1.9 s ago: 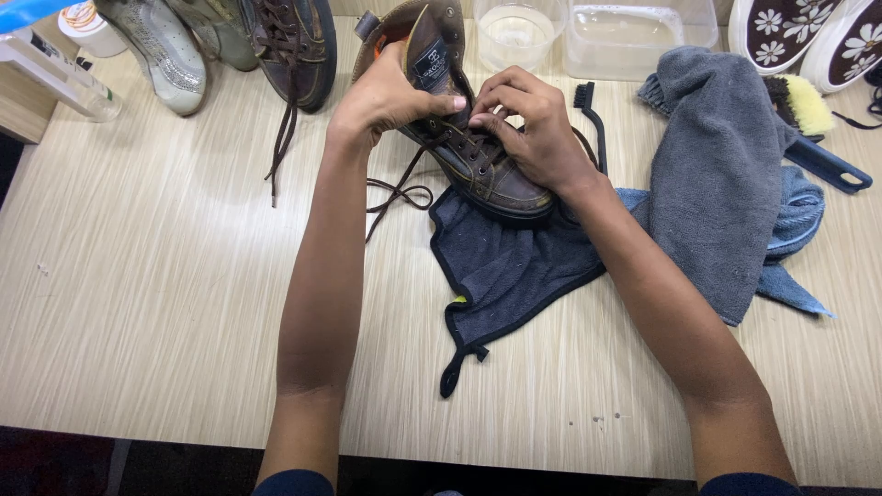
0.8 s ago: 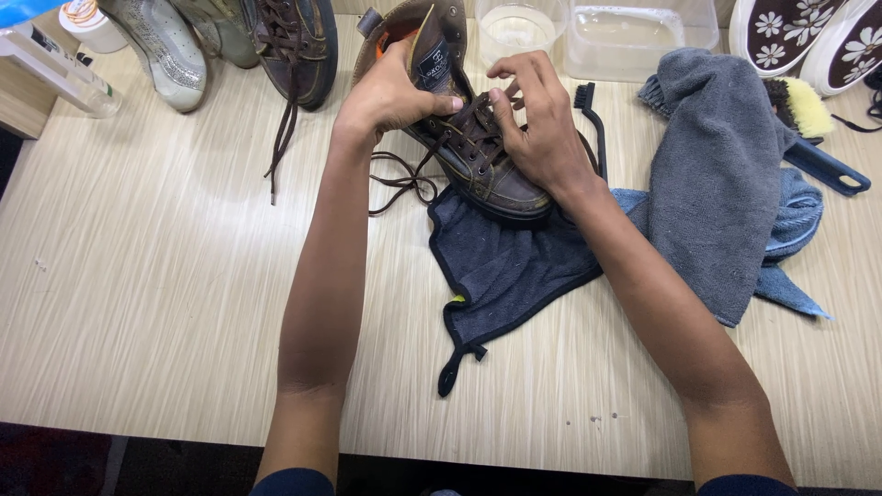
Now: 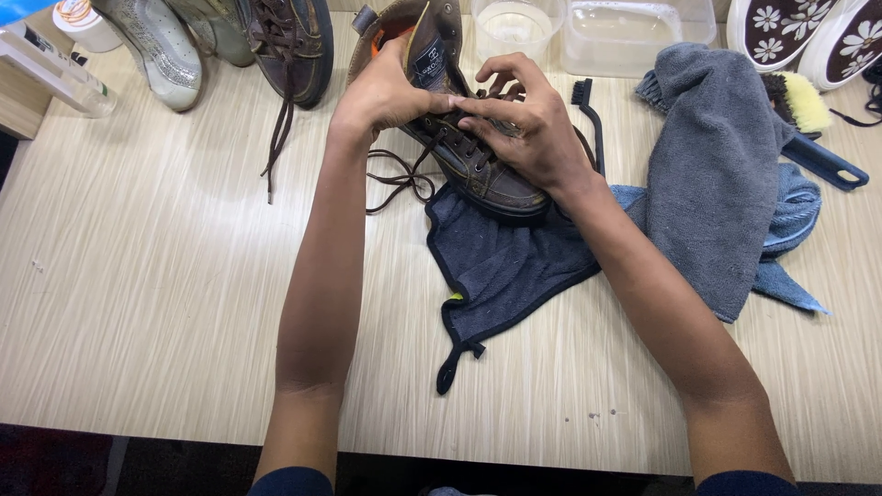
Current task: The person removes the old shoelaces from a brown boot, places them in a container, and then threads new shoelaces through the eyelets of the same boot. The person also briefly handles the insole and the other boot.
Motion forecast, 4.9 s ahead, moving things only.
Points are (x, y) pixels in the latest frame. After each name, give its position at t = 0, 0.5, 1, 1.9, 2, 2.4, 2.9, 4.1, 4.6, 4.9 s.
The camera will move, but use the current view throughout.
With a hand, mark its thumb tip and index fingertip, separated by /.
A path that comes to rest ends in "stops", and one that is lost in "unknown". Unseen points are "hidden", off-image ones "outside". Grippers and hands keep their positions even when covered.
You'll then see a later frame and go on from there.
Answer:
left hand: (454, 103)/(416, 35) (457, 102)/(417, 41) (458, 103)/(414, 39) (455, 104)/(416, 48) (455, 103)/(419, 55) (453, 105)/(418, 50) (451, 106)/(417, 50) (451, 107)/(413, 58) (449, 113)/(412, 53) (448, 120)/(410, 58)
right hand: (462, 119)/(453, 102) (486, 92)/(477, 69) (489, 79)/(506, 88) (506, 72)/(509, 80) (465, 101)/(475, 80) (475, 89)/(493, 94) (454, 116)/(465, 114) (470, 93)/(476, 76) (473, 92)/(488, 100) (465, 105)/(469, 82)

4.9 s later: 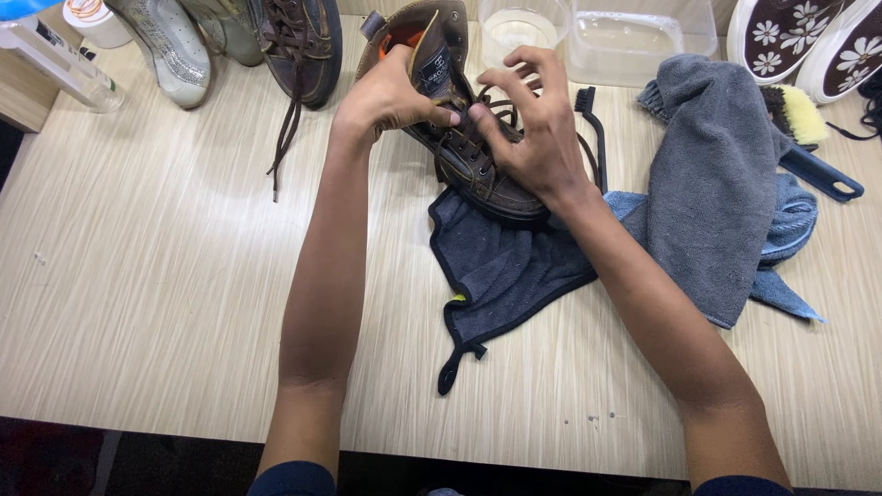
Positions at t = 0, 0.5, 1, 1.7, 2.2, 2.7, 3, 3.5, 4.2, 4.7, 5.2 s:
dark brown shoelace: (471, 135) (473, 134) (468, 142) (469, 142) (498, 121) (495, 128) (479, 134) (482, 137) (480, 143) stops
left hand: (457, 121)/(421, 60) (455, 125)/(420, 59) (453, 124)/(424, 55) (453, 126)/(426, 59) (455, 124)/(425, 63) (454, 122)/(422, 57) (460, 91)/(410, 15) (474, 113)/(460, 92) (498, 125)/(475, 130) (497, 133)/(486, 105) (453, 110)/(479, 117)
right hand: (476, 106)/(480, 84) (476, 98)/(489, 101) (459, 124)/(456, 112) (461, 120)/(454, 102) (526, 72)/(524, 84) (533, 94)/(518, 91) (484, 108)/(479, 98) (484, 115)/(483, 114) (485, 104)/(486, 109) stops

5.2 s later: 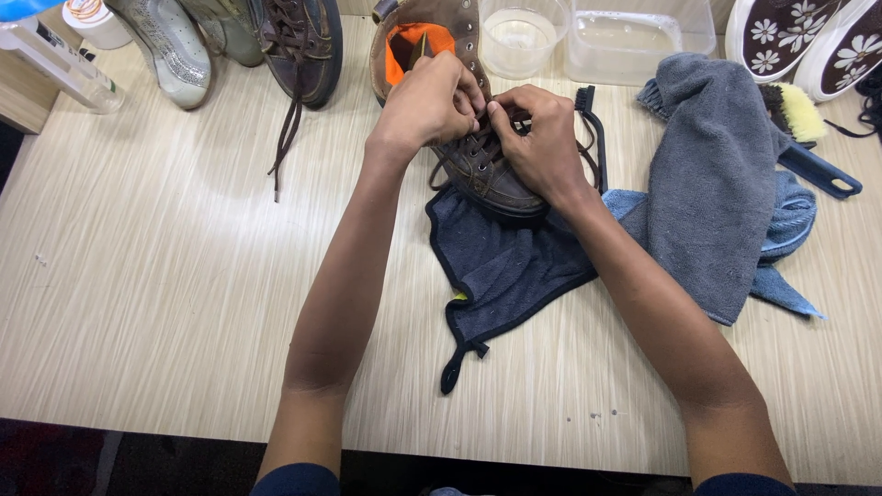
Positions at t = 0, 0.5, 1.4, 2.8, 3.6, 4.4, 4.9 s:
dark brown shoelace: (477, 142) (476, 140) (474, 144) (473, 145) (477, 146) (458, 150) (460, 159)
left hand: (454, 109)/(479, 117) (491, 108)/(491, 86) (474, 173)/(470, 161) (497, 100)/(478, 115) (504, 87)/(479, 103) (419, 108)/(447, 128) (471, 140)/(469, 136)

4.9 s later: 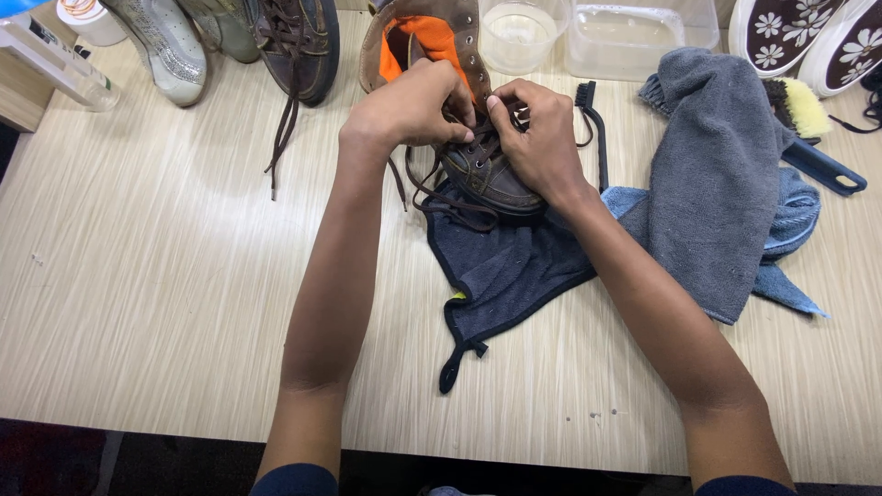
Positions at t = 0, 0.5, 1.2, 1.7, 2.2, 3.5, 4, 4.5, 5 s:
dark brown shoelace: (458, 157) (472, 144) (480, 134) (480, 131) (468, 142) (478, 133) (469, 136) (472, 135) (483, 122)
left hand: (469, 139)/(467, 134) (459, 142)/(467, 136) (455, 152)/(470, 105) (461, 148)/(466, 134) (470, 144)/(462, 141) (464, 145)/(462, 132) (458, 139)/(459, 139) (462, 144)/(461, 139) (465, 143)/(461, 135)
right hand: (489, 95)/(488, 105) (497, 109)/(499, 105) (518, 93)/(507, 111) (494, 86)/(499, 102) (461, 135)/(470, 134) (487, 98)/(493, 106) (467, 128)/(465, 124) (469, 129)/(471, 130) (491, 94)/(484, 92)

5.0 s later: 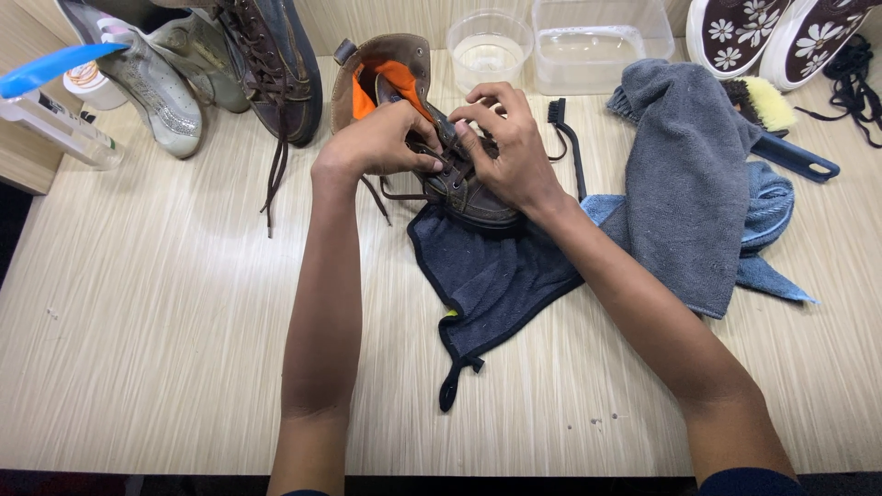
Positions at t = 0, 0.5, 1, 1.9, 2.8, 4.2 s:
right hand: (457, 123)/(451, 122) (474, 112)/(479, 123) (447, 153)/(437, 142) (443, 151)/(439, 148) (442, 152)/(443, 151) (444, 145)/(445, 142)

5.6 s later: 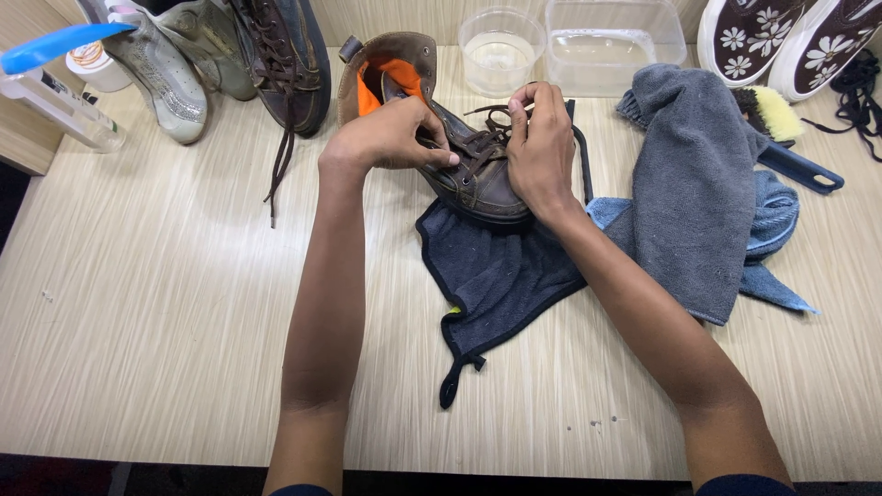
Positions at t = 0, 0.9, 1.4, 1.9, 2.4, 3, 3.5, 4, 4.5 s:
dark brown shoelace: (489, 132) (479, 142) (468, 143) (466, 145) (454, 137) (461, 148) (456, 156) (452, 158) (448, 156)
left hand: (457, 161)/(444, 165) (455, 176)/(451, 173) (458, 144)/(460, 148) (452, 146)/(448, 160) (467, 95)/(437, 131) (458, 141)/(450, 152) (480, 133)/(442, 154) (455, 159)/(454, 164) (475, 134)/(465, 139)
right hand: (518, 99)/(518, 103) (478, 140)/(476, 115) (475, 141)/(478, 113) (475, 143)/(479, 112) (475, 140)/(482, 113) (478, 134)/(489, 92) (477, 132)/(485, 98) stops

